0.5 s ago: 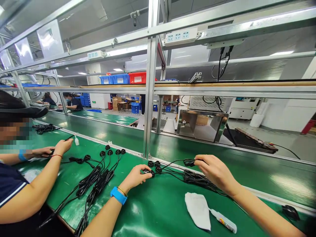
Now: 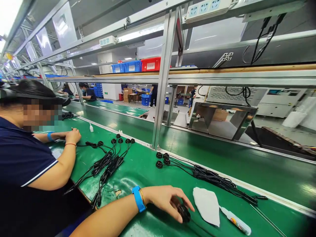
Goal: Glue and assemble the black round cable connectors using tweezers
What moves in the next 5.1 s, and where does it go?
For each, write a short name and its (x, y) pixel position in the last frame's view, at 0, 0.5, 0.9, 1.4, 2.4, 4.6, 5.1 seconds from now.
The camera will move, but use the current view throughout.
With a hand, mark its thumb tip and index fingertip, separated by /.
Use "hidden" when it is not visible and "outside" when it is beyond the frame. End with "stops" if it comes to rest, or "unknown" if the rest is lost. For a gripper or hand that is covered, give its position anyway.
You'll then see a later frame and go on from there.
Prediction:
large bundle of black cables with round connectors: (109, 165) (109, 165) (109, 165) (109, 165) (109, 165) (113, 161) (126, 172)
single black cable with round connector: (184, 212) (209, 208) (212, 211) (215, 218) (213, 214) hidden hidden
left hand: (184, 234)/(195, 213) (219, 233)/(212, 207) (213, 220)/(213, 204) (217, 225)/(215, 210) (214, 221)/(212, 208) (118, 168)/(113, 155) (130, 175)/(128, 170)

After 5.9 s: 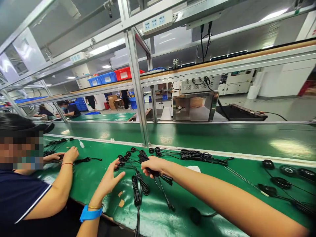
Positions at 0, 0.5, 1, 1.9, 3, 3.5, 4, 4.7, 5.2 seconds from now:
large bundle of black cables with round connectors: (146, 168) (142, 177) (143, 171) (180, 157) (189, 157) stops
single black cable with round connector: (195, 215) (195, 215) (195, 215) (195, 215) hidden hidden (188, 186) (195, 187) (193, 188)
left hand: (124, 171)/(121, 161) (133, 196)/(138, 190) (126, 172)/(121, 155) (161, 170)/(160, 164) unknown
right hand: (139, 170)/(141, 171) (141, 183)/(144, 176) (140, 171)/(142, 166) (191, 162)/(186, 148) unknown

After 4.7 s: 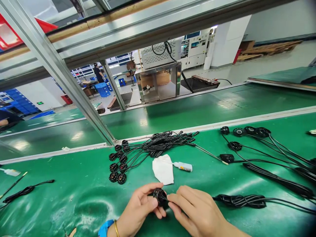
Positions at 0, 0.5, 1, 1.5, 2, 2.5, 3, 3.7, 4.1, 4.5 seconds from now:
single black cable with round connector: (160, 197) (158, 197) (160, 196) (162, 197) (165, 201) (163, 198) (163, 197) (158, 198) (160, 198) (160, 201)
left hand: (159, 200)/(163, 186) (160, 203)/(160, 184) (159, 200)/(161, 183) (161, 202)/(163, 184) (167, 210)/(167, 190) (165, 205)/(165, 186) (166, 205)/(165, 185) (165, 201)/(164, 190) (165, 206)/(163, 185) (166, 206)/(164, 186)
right hand: (174, 202)/(167, 200) (171, 205)/(162, 195) (175, 195)/(173, 199) (174, 197)/(178, 207) (175, 197)/(180, 208) (174, 199)/(178, 210) (173, 201)/(177, 213) (171, 205)/(171, 212) stops

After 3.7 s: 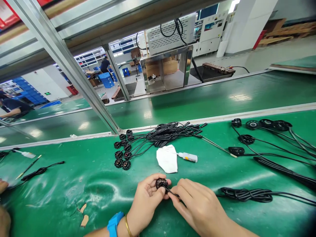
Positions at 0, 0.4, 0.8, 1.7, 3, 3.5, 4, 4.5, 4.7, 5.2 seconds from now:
left hand: (168, 187)/(167, 177) (168, 191)/(166, 173) (169, 192)/(167, 174) (170, 193)/(167, 176) (170, 194)/(169, 178) (168, 193)/(168, 177) (168, 194)/(168, 183) (167, 193)/(167, 178) (169, 197)/(167, 182) (169, 196)/(166, 181)
right hand: (174, 191)/(174, 197) (175, 190)/(174, 198) (174, 190)/(173, 198) (175, 190)/(174, 195) (176, 187)/(175, 192) (175, 188)/(176, 194) (172, 192)/(174, 197) (173, 190)/(174, 196) (171, 195)/(172, 200) (187, 158)/(184, 152)

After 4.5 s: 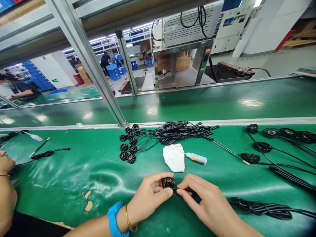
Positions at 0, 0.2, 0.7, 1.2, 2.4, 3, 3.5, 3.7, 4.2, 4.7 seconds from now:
single black cable with round connector: (168, 184) (168, 187) (170, 186) (169, 186) (169, 179) (169, 178) (167, 176) stops
small white glue bottle: (197, 158) (197, 158) (197, 157) (204, 153) (207, 155) (206, 162) (218, 160) (223, 173) (215, 185) (222, 193)
left hand: (175, 191)/(175, 176) (177, 195)/(174, 180) (177, 194)/(173, 179) (177, 197)/(173, 182) (176, 185)/(173, 176) (177, 185)/(174, 174) (175, 183)/(170, 172) stops
right hand: (180, 189)/(181, 195) (178, 193)/(178, 198) (196, 158)/(193, 153) (199, 153)/(196, 150) (201, 156)/(200, 151) (201, 163)/(200, 157) (209, 161)/(208, 157) (213, 171)/(212, 168) (206, 184)/(204, 178) (209, 188)/(207, 182)

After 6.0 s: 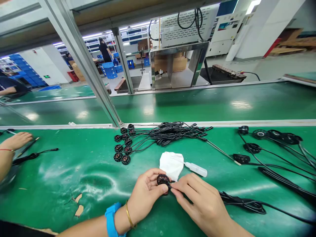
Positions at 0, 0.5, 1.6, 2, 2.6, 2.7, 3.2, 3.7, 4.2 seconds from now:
single black cable with round connector: (163, 182) (164, 182) (165, 189) (161, 178) (161, 183) stops
metal tweezers: (223, 152) (223, 152) (223, 152) (223, 152) (215, 151) (217, 160) (190, 208) (179, 191) (213, 200)
left hand: (172, 187)/(167, 176) (172, 187)/(169, 176) (170, 195)/(172, 182) (167, 184)/(166, 173) (167, 191)/(169, 182) (166, 190)/(169, 182) (168, 189)/(169, 182) (168, 190)/(171, 186) (169, 190)/(170, 182)
right hand: (177, 187)/(172, 187) (178, 187)/(174, 190) (178, 193)/(181, 199) (209, 155)/(208, 154) (213, 154)/(212, 153) (202, 158)/(199, 158) (179, 190)/(174, 190) (173, 181)/(169, 182) (185, 183)/(181, 182)

